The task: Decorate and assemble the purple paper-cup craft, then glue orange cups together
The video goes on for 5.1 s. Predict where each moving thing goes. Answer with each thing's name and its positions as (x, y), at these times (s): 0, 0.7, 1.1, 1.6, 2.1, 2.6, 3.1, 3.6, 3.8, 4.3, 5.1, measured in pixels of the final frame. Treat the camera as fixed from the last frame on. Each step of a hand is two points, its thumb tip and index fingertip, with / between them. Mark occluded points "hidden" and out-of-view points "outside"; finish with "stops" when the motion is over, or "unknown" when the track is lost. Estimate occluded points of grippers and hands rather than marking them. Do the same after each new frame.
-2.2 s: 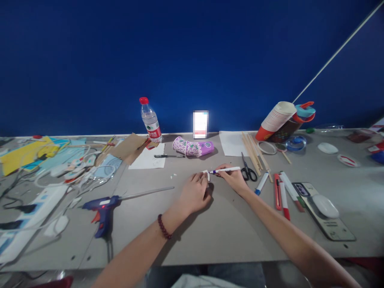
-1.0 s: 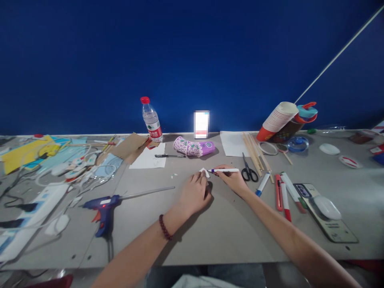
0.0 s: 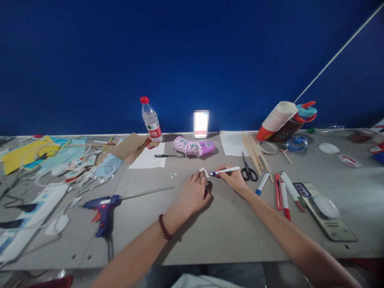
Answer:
left hand: (208, 190)/(208, 180) (208, 189)/(208, 179) (208, 190)/(207, 181) (209, 191)/(209, 180) (210, 192)/(212, 185) (209, 192)/(213, 185) (209, 191)/(211, 184) (204, 190)/(210, 181) (202, 188)/(208, 179) (201, 185)/(207, 179) (200, 184)/(207, 179)
right hand: (218, 173)/(216, 174) (219, 172)/(219, 173) (217, 172)/(217, 174) (219, 167)/(218, 166) (217, 169)/(216, 169) (218, 168)/(216, 169) (217, 169)/(217, 169) (218, 170)/(218, 171) (218, 170)/(218, 171) stops

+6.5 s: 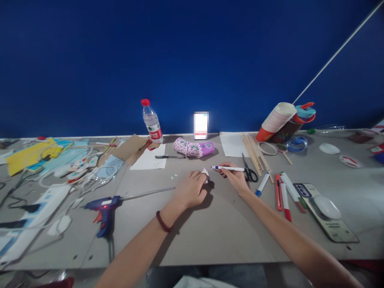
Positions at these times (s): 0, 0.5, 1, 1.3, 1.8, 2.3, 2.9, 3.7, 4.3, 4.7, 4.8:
right hand: (220, 167)/(221, 167) (221, 167)/(222, 167) (220, 170)/(219, 170) (220, 171)/(218, 173) (220, 171)/(219, 172) (220, 173)/(219, 175) (221, 167)/(219, 165) (218, 169)/(218, 169) (218, 172)/(218, 174) (221, 174)/(221, 177) (222, 174)/(222, 176)

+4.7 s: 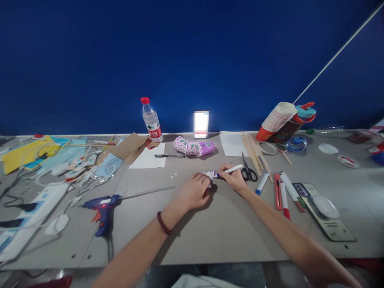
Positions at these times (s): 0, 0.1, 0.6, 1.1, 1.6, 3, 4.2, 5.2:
right hand: (221, 173)/(221, 176) (221, 173)/(221, 176) (218, 170)/(218, 172) (217, 171)/(216, 172) (220, 173)/(220, 176) (216, 173)/(215, 173) (215, 172)/(214, 172) (218, 175)/(217, 176)

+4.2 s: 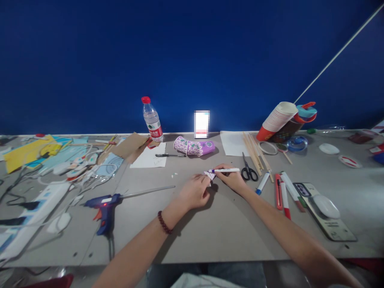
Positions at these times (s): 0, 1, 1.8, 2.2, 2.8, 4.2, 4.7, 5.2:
white marker with purple tip: (224, 170) (228, 172) (228, 169) (227, 170) (224, 180) (231, 169) (229, 169) (228, 170)
left hand: (205, 191)/(209, 188) (204, 191)/(208, 187) (204, 191)/(209, 187) (204, 191)/(209, 186) (204, 187)/(209, 175) (208, 183)/(205, 179) (202, 183)/(206, 176) (201, 182)/(206, 180)
right hand: (216, 172)/(214, 171) (219, 175)/(217, 176) (221, 166)/(216, 165) (221, 168)/(216, 164) (216, 176)/(213, 174) (223, 165)/(218, 162) (217, 171)/(216, 169) (216, 173)/(216, 173)

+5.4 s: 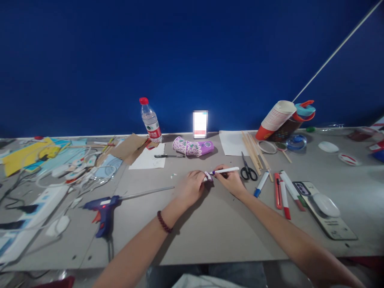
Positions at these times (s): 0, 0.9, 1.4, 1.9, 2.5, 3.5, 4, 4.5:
left hand: (200, 183)/(206, 180) (201, 183)/(206, 182) (204, 180)/(206, 176) (201, 172)/(202, 171) (212, 191)/(213, 188) (212, 195)/(212, 190) stops
right hand: (215, 173)/(214, 173) (218, 176)/(217, 178) (219, 173)/(220, 174) (221, 168)/(223, 167) (216, 169)/(218, 170) (217, 173)/(217, 175) stops

